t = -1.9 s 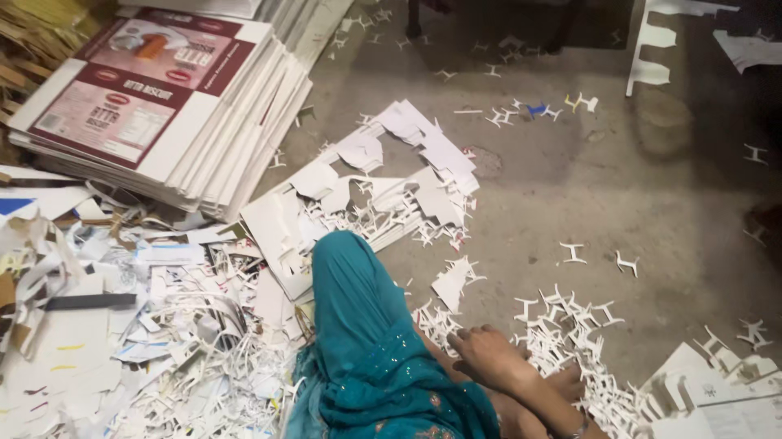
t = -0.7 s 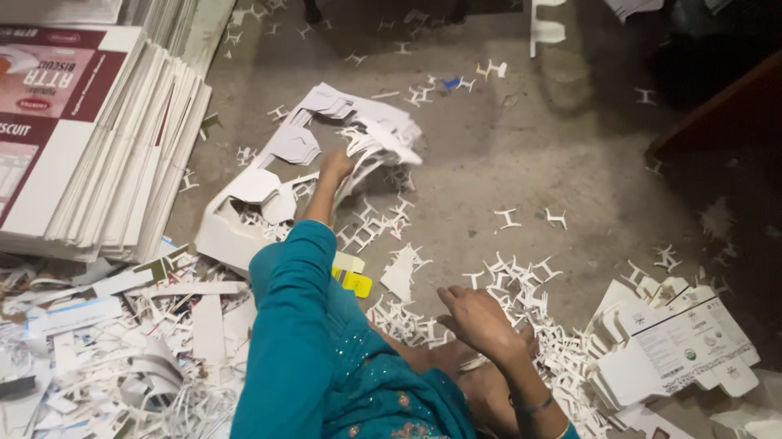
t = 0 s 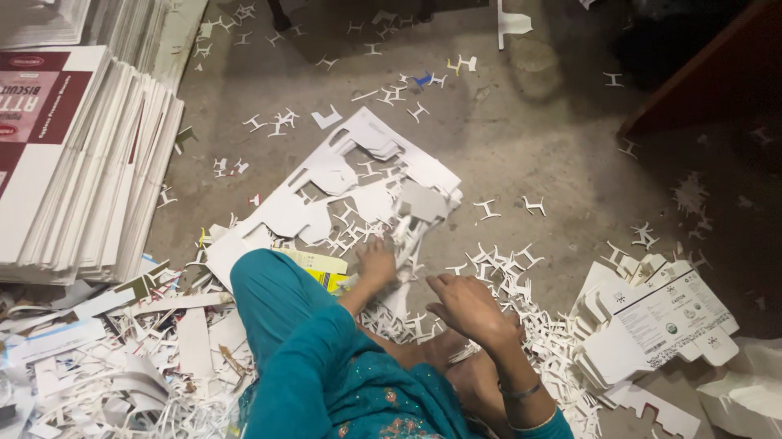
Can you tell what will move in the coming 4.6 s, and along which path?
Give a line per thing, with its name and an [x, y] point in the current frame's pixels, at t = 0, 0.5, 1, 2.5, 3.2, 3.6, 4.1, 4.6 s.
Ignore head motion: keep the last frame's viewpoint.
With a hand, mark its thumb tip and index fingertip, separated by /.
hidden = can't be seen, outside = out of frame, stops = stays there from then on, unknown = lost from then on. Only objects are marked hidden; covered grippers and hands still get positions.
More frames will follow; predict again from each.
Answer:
white die-cut cardboard waste frame: [348, 195] [365, 156] [507, 119] hidden hidden hidden hidden hidden
stack of white carton blanks: [657, 324] [657, 324] [657, 324] [633, 323] [628, 308] [575, 249] [452, 219] [452, 221]
left hand: [407, 273]/[390, 240] [494, 116]/[486, 109] outside [543, 310]/[532, 272] [569, 304]/[569, 276] [488, 240]/[474, 179] [396, 253]/[390, 192] [403, 246]/[392, 199]
right hand: [429, 308]/[432, 283] [451, 293]/[454, 265] [427, 303]/[430, 280] [649, 312]/[639, 332] [622, 310]/[629, 313] [553, 272]/[598, 256] [462, 252]/[474, 204] [465, 248]/[464, 211]

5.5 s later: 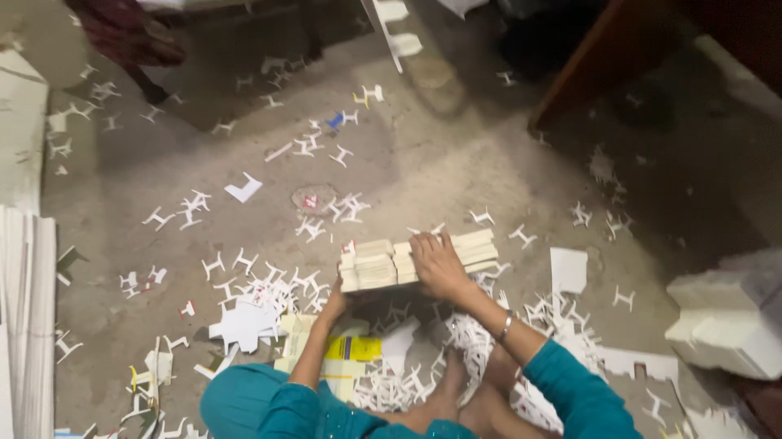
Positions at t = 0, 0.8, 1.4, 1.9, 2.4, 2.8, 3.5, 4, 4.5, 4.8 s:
stack of white carton blanks: [415, 263] [422, 252] [578, 257] [585, 251] [580, 249] [588, 261] [590, 264] [588, 252] [583, 235] [580, 221]
yellow flat carton blank: [330, 350] [330, 350] [330, 350] [331, 368] hidden hidden hidden hidden hidden hidden
left hand: [377, 292]/[351, 251] [365, 280]/[329, 259] [456, 310]/[460, 284] [362, 321]/[344, 315] [324, 273]/[320, 256] [524, 244]/[511, 205] [282, 261]/[253, 261] [310, 227]/[292, 230] [263, 227]/[240, 222] [306, 244]/[287, 232]
right hand: [417, 273]/[413, 239] [411, 272]/[426, 235] [552, 264]/[591, 248] [554, 257]/[602, 233] [552, 253]/[604, 227] [555, 263]/[604, 244] [565, 266]/[619, 249] [569, 261]/[625, 242] [559, 241]/[620, 217] [553, 238]/[617, 212]

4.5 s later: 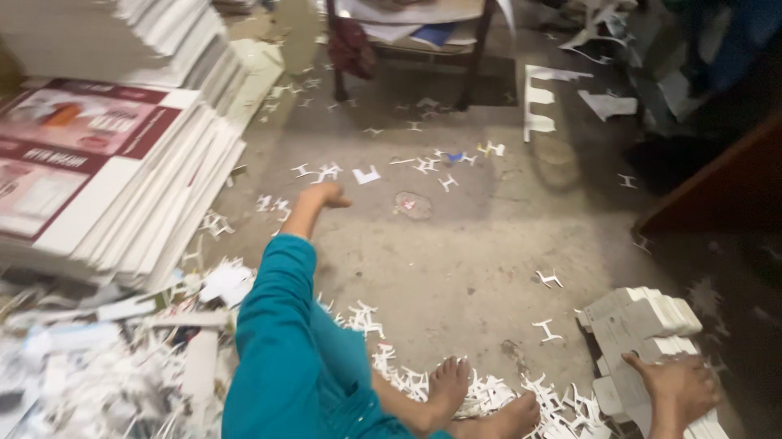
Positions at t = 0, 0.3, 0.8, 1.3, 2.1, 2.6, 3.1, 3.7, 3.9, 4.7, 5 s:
stack of white carton blanks: [648, 360] [649, 341] [639, 355] [635, 358] [637, 368] [486, 296] [457, 309] [459, 312] [461, 312] [465, 304] [462, 305]
left hand: [358, 209]/[344, 199] [384, 234]/[374, 221] [413, 306]/[405, 291] [435, 335]/[429, 320] [426, 326]/[418, 311] [418, 337]/[413, 323] [409, 358]/[421, 348] [420, 360]/[420, 350] [423, 356]/[432, 338] [429, 332]/[456, 295] [437, 354]/[464, 322]
right hand: [618, 353]/[700, 361] [612, 345]/[697, 352] [609, 340]/[691, 345] [610, 350]/[679, 361] [606, 355]/[658, 364] [501, 288]/[499, 282] [466, 303]/[462, 307] [462, 339]/[479, 305] [462, 340]/[471, 306] [469, 318]/[471, 294] [461, 330]/[466, 294]

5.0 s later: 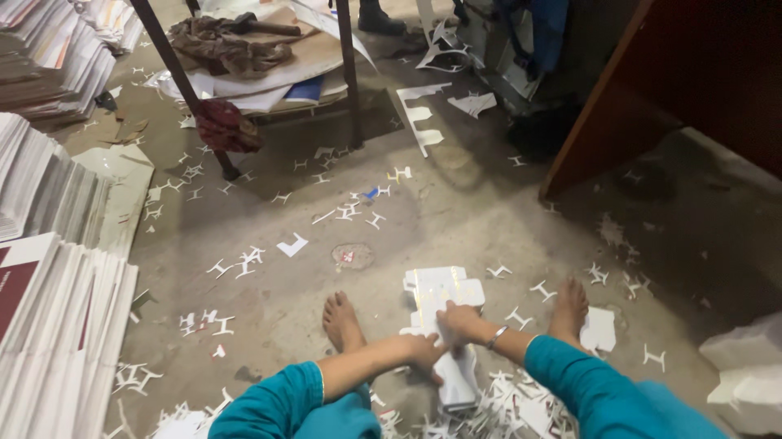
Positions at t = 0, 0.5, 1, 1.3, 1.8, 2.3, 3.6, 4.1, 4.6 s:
left hand: [442, 391]/[452, 345] [473, 438]/[467, 407] outside/[485, 438] outside/[480, 434] [459, 417]/[474, 382] [457, 411]/[472, 388] [458, 423]/[473, 375] [455, 422]/[457, 383] [457, 420]/[459, 382]
right hand: [453, 354]/[442, 316] [444, 325]/[440, 315] [447, 336]/[447, 338] [445, 336]/[443, 337] [445, 302]/[442, 292] [440, 309]/[436, 276] [448, 311]/[449, 283] [447, 332]/[450, 297] [437, 333]/[444, 292]

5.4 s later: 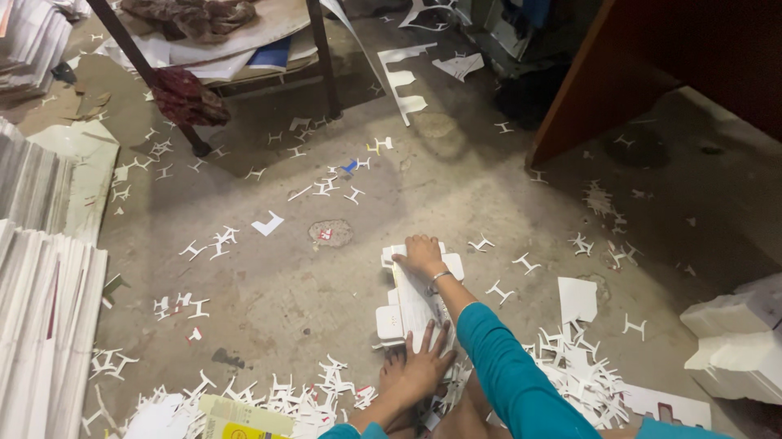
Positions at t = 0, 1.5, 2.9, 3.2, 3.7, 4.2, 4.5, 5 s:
left hand: [436, 392]/[452, 358] [444, 393]/[460, 347] [444, 389]/[427, 343] [446, 385]/[416, 329] [444, 393]/[454, 350] [439, 400]/[453, 360] stops
right hand: [389, 256]/[405, 243] [411, 275]/[416, 244] [409, 311]/[419, 269] [408, 319]/[415, 275] [409, 291]/[416, 251] [391, 257]/[406, 243] [388, 252]/[406, 245] [388, 247]/[406, 240]

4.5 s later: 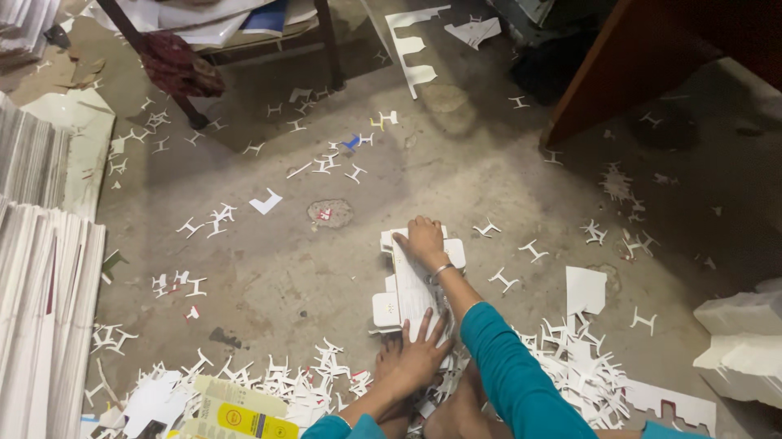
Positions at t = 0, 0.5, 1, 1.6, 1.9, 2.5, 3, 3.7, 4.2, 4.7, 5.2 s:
stack of white carton blanks: [417, 285] [416, 280] [416, 279] [417, 277] [416, 278] [417, 277] [417, 282] [419, 275] [423, 272] [422, 276] [423, 268]
left hand: [434, 382]/[451, 345] [434, 379]/[449, 341] [434, 374]/[449, 336] [434, 374]/[452, 332] [434, 375]/[450, 333] [435, 370]/[451, 333] [436, 380]/[453, 341] [440, 373]/[455, 336] [462, 367]/[460, 330] [465, 369]/[462, 326] [463, 370]/[466, 324]
right hand: [389, 233]/[408, 226] [389, 228]/[408, 221] [395, 239]/[410, 230] [408, 254]/[412, 232] [409, 262]/[414, 235] [412, 250]/[415, 220] [394, 238]/[411, 231] [395, 229]/[415, 222] [400, 231]/[416, 224] [402, 245]/[413, 239] [413, 253]/[419, 227]

